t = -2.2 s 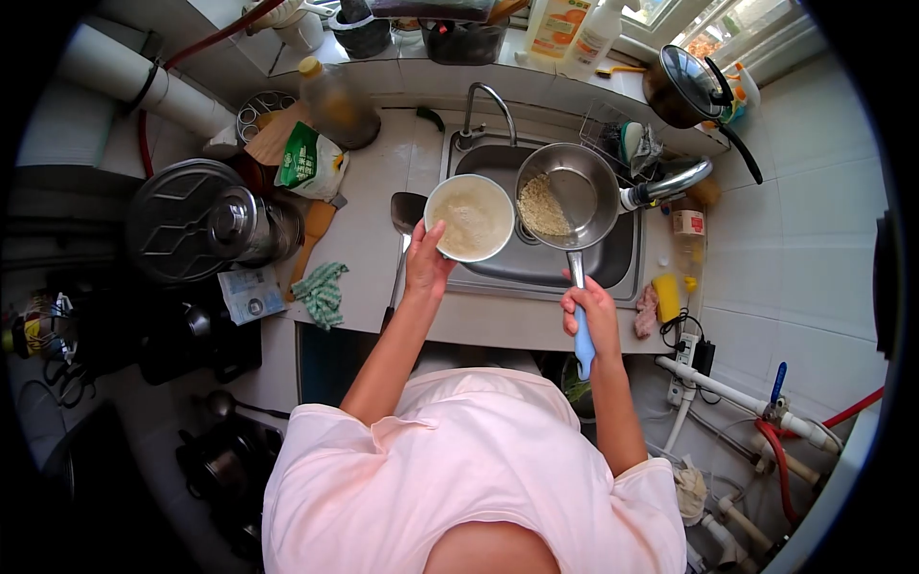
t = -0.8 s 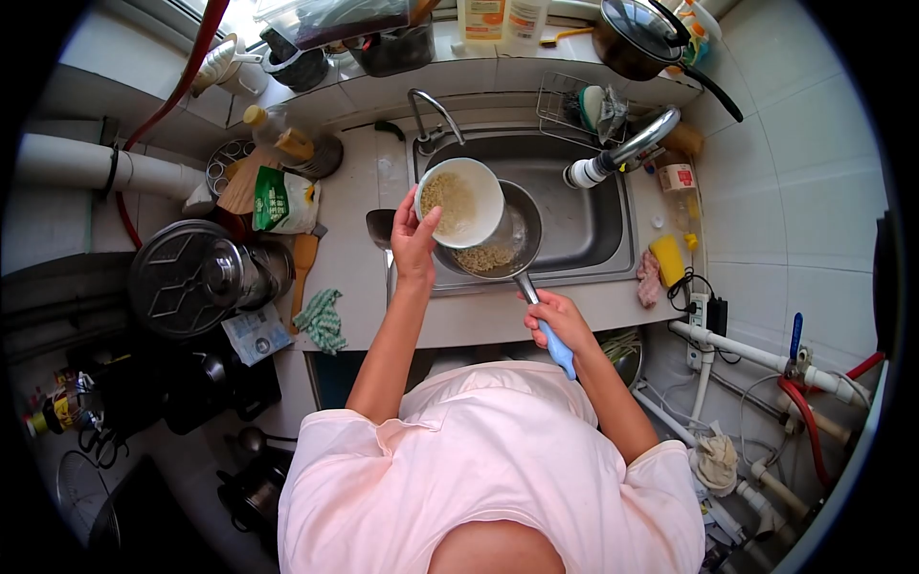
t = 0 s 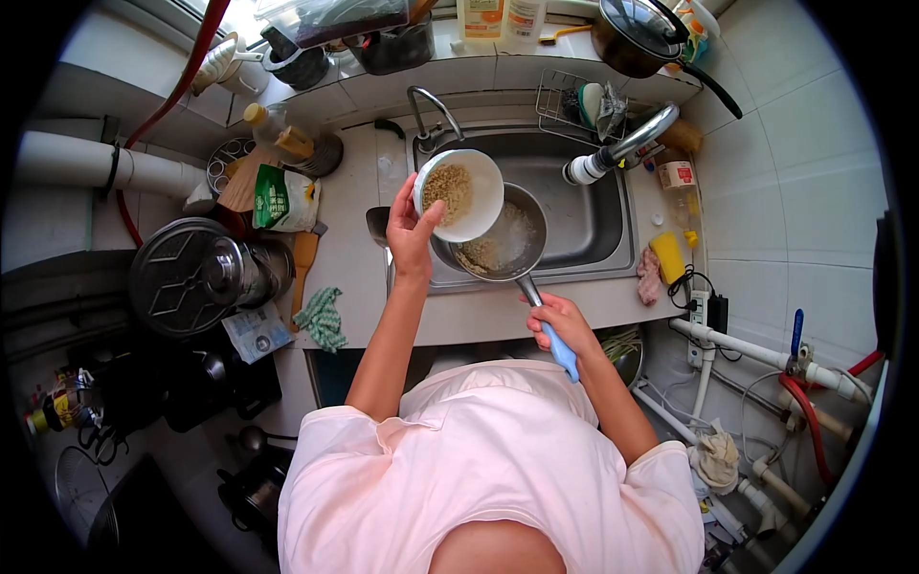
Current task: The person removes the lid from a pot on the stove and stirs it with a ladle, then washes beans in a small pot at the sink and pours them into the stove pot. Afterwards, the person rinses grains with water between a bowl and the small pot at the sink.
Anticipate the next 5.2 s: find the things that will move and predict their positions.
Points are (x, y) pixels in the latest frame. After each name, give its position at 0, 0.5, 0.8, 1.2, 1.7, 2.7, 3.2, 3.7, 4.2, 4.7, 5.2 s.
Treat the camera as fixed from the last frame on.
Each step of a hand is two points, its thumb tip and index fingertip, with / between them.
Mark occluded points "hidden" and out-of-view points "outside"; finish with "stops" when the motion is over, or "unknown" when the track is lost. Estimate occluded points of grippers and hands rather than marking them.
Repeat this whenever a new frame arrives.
white bowl: (458, 195) (432, 191) (422, 193) (420, 187) (419, 187) (466, 240) (474, 228) (483, 222) (488, 219) (477, 221) (423, 237)
small steel pot with blue handle: (501, 235) (516, 239) (531, 246) (532, 246) (533, 247) (531, 204) (541, 187) (546, 175) (552, 170) (542, 173) (517, 188)
left hand: (440, 205)/(417, 176) (415, 205)/(390, 181) (409, 206)/(381, 181) (412, 204)/(378, 177) (417, 204)/(377, 177) (444, 247)/(434, 237) (451, 237)/(442, 225) (456, 231)/(450, 219) (458, 227)/(453, 214) (449, 230)/(445, 218) (394, 250)/(391, 238)
right hand: (534, 310)/(522, 301) (551, 325)/(539, 310) (564, 336)/(551, 319) (566, 340)/(553, 323) (569, 345)/(556, 325) (560, 321)/(555, 297) (564, 309)/(564, 283) (565, 304)/(568, 270) (570, 304)/(578, 271) (562, 305)/(568, 267) (548, 285)/(536, 268)

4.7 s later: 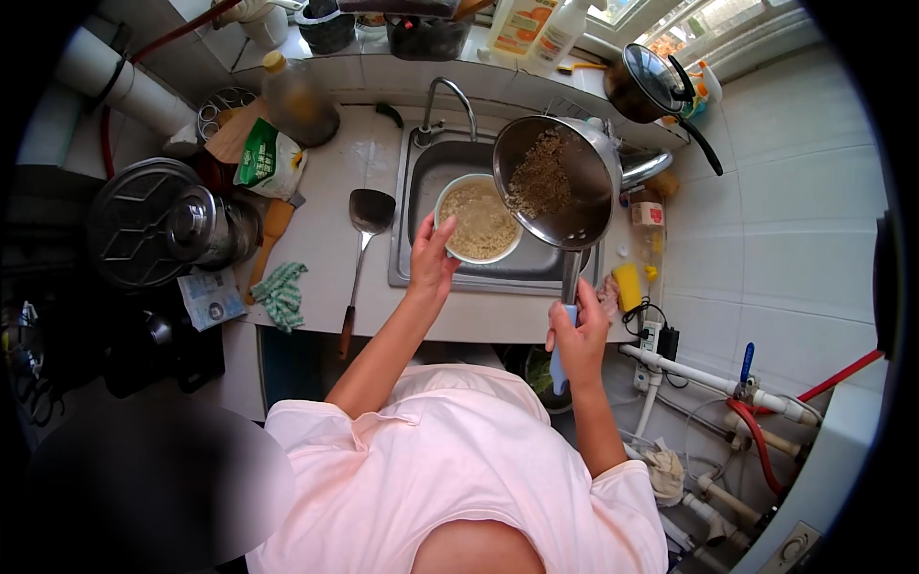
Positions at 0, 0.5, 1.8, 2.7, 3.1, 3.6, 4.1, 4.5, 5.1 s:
white bowl: (478, 218) (420, 224) (462, 186) (405, 190) (446, 217) (472, 219) (479, 212) (473, 216) (422, 231)
small steel pot with blue handle: (557, 185) (524, 195) (484, 235) (518, 216) (533, 193) (553, 180) (568, 170) (553, 179) (527, 204)
left hand: (452, 221)/(445, 210) (392, 230)/(384, 219) (443, 190)/(420, 162) (379, 200)/(374, 188) (420, 219)/(416, 211) (444, 219)/(439, 212) (449, 213)/(443, 204) (445, 217)/(439, 209) (392, 237)/(387, 226)
right hand: (556, 307)/(564, 273) (539, 289)/(526, 272) (510, 309)/(498, 301) (535, 317)/(529, 305) (543, 310)/(543, 284) (555, 305)/(561, 274) (562, 306)/(572, 275) (553, 306)/(558, 279) (540, 301)/(531, 281)

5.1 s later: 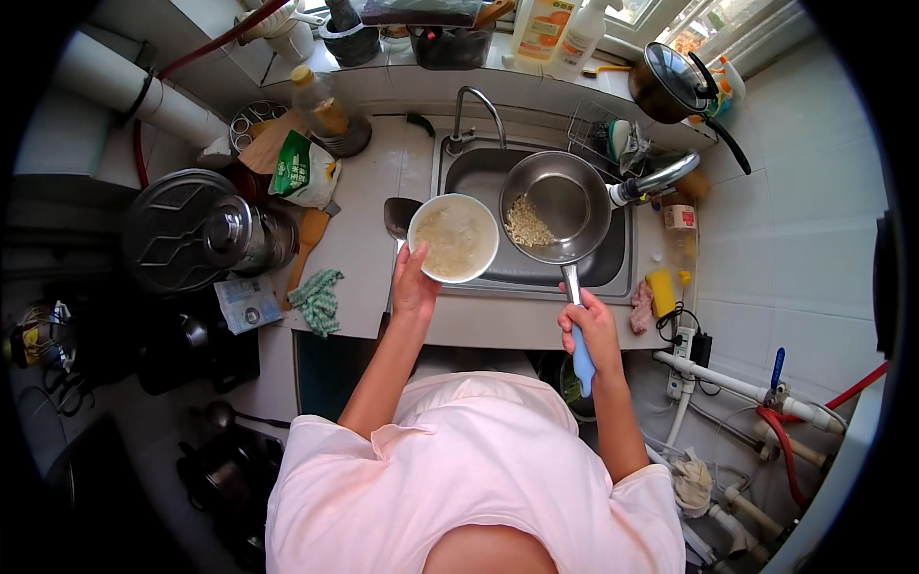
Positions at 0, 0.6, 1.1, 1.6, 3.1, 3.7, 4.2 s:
white bowl: (454, 238) (466, 211) (490, 202) (499, 194) (497, 228) (508, 231) (488, 238)
small steel pot with blue handle: (556, 210) (502, 243) (517, 241) (521, 238) (574, 189) (586, 188) (566, 198)
left hand: (425, 245)/(420, 233) (438, 215)/(429, 201) (466, 204)/(450, 186) (478, 194)/(461, 169) (466, 229)/(463, 223) (478, 232)/(475, 222) (460, 240)/(457, 231)
right hand: (570, 306)/(561, 286) (530, 319)/(519, 309) (540, 314)/(530, 304) (544, 311)/(533, 301) (574, 318)/(584, 283) (580, 330)/(596, 288) (575, 322)/(573, 291)

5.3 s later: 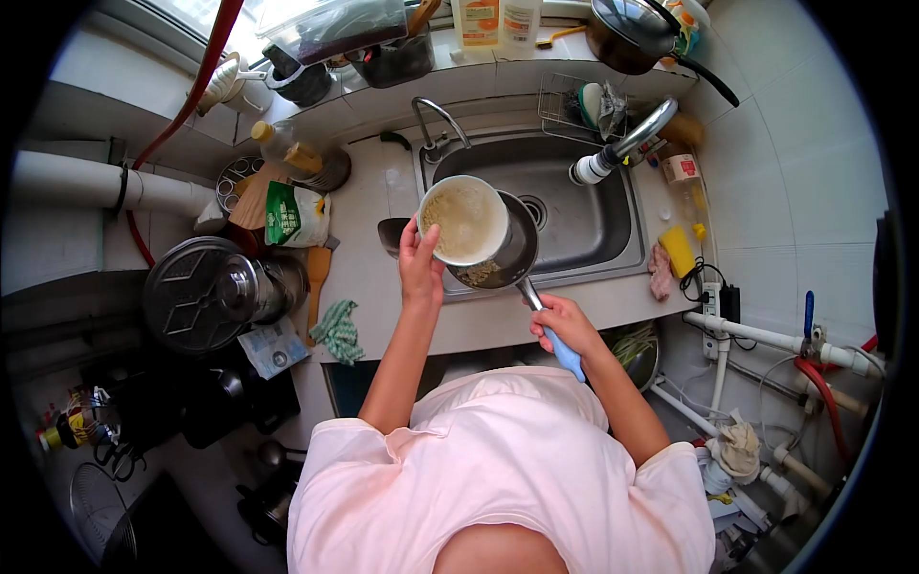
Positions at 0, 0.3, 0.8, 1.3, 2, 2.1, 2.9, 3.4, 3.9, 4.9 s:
white bowl: (462, 221) (472, 212) (461, 201) (438, 226) (489, 228) (489, 226) (486, 227) (447, 236) (455, 224) (438, 208)
small steel pot with blue handle: (495, 244) (504, 243) (511, 232) (534, 191) (537, 165) (540, 166) (541, 170) (537, 196) (488, 246) (521, 229)
left hand: (435, 228)/(424, 214) (447, 218)/(432, 200) (425, 208)/(435, 201) (407, 237)/(408, 229) (456, 235)/(455, 227) (456, 233)/(454, 226) (455, 234)/(454, 226) (415, 246)/(414, 236) (427, 234)/(416, 219) (404, 220)/(411, 213)
right hand: (535, 317)/(524, 307) (541, 318)/(531, 306) (550, 311)/(539, 299) (568, 306)/(566, 281) (566, 304)/(574, 263) (570, 308)/(576, 266) (571, 310)/(571, 277) (566, 297)/(564, 278) (529, 318)/(526, 316) (556, 320)/(550, 310)

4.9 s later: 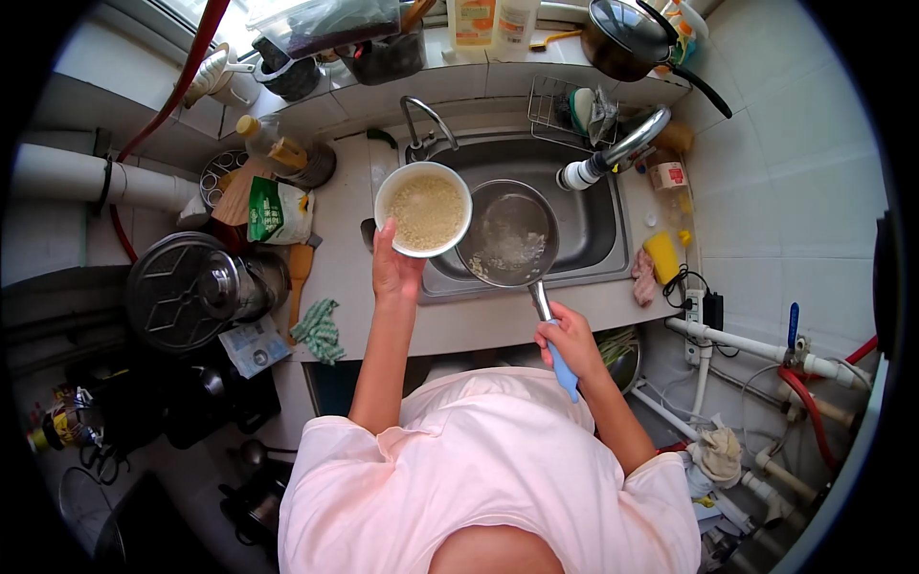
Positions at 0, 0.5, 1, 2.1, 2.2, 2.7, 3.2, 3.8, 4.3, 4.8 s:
white bowl: (424, 210) (452, 224) (476, 224) (473, 226) (466, 227) (442, 228) (461, 215) (436, 205) (454, 227) (482, 233)
small steel pot with blue handle: (507, 234) (521, 183) (531, 166) (536, 169) (539, 171) (500, 223) (488, 250) (512, 229) (531, 181) (536, 171)
left hand: (389, 222)/(395, 214) (422, 233)/(420, 226) (444, 230)/(439, 224) (441, 231)/(439, 223) (433, 234)/(432, 225) (410, 237)/(407, 226) (431, 222)/(421, 205) (401, 215)/(407, 206) (424, 237)/(421, 229) (449, 238)/(445, 229)
right hand: (539, 326)/(533, 315) (550, 310)/(551, 281) (556, 308)/(566, 265) (560, 308)/(565, 271) (560, 304)/(565, 271) (535, 310)/(528, 294) (523, 323)/(520, 319) (544, 321)/(537, 309) (558, 314)/(560, 282) (561, 315)/(568, 273)

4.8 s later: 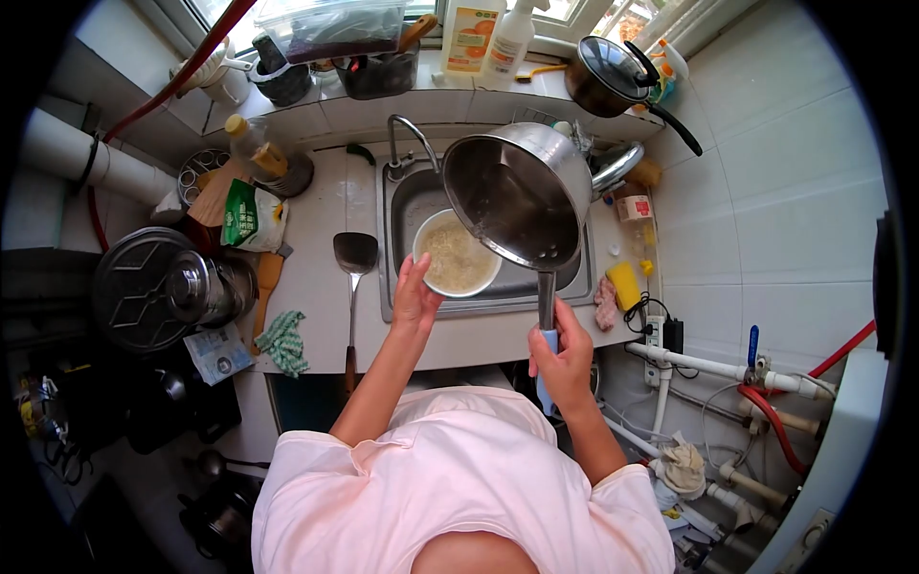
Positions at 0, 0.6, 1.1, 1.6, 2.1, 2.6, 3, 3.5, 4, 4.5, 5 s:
white bowl: (457, 254) (461, 250) (462, 253) (441, 267) (413, 291) (411, 287) (382, 282) (317, 292) stops
small steel pot with blue handle: (517, 198) (528, 197) (531, 199) (521, 215) (511, 221) (515, 229) (509, 229) (467, 240) (450, 243) (458, 238) (464, 235)
left hand: (426, 257)/(420, 249) (429, 254)/(423, 245) (432, 254)/(427, 245) (415, 269)/(411, 260) (389, 298)/(385, 287) (392, 293)/(378, 287) (365, 299)/(357, 283) (308, 312)/(300, 303) (326, 287)/(315, 273) (443, 257)/(451, 250) (449, 252)/(462, 245)
right hand: (533, 334)/(541, 295) (540, 339)/(553, 297) (543, 337)/(552, 298) (535, 335)/(537, 309) (526, 333)/(526, 307) (528, 338)/(529, 310) (525, 336)/(520, 313) (497, 340)/(490, 316) (484, 346)/(480, 325) (490, 344)/(486, 320) (496, 343)/(492, 317)

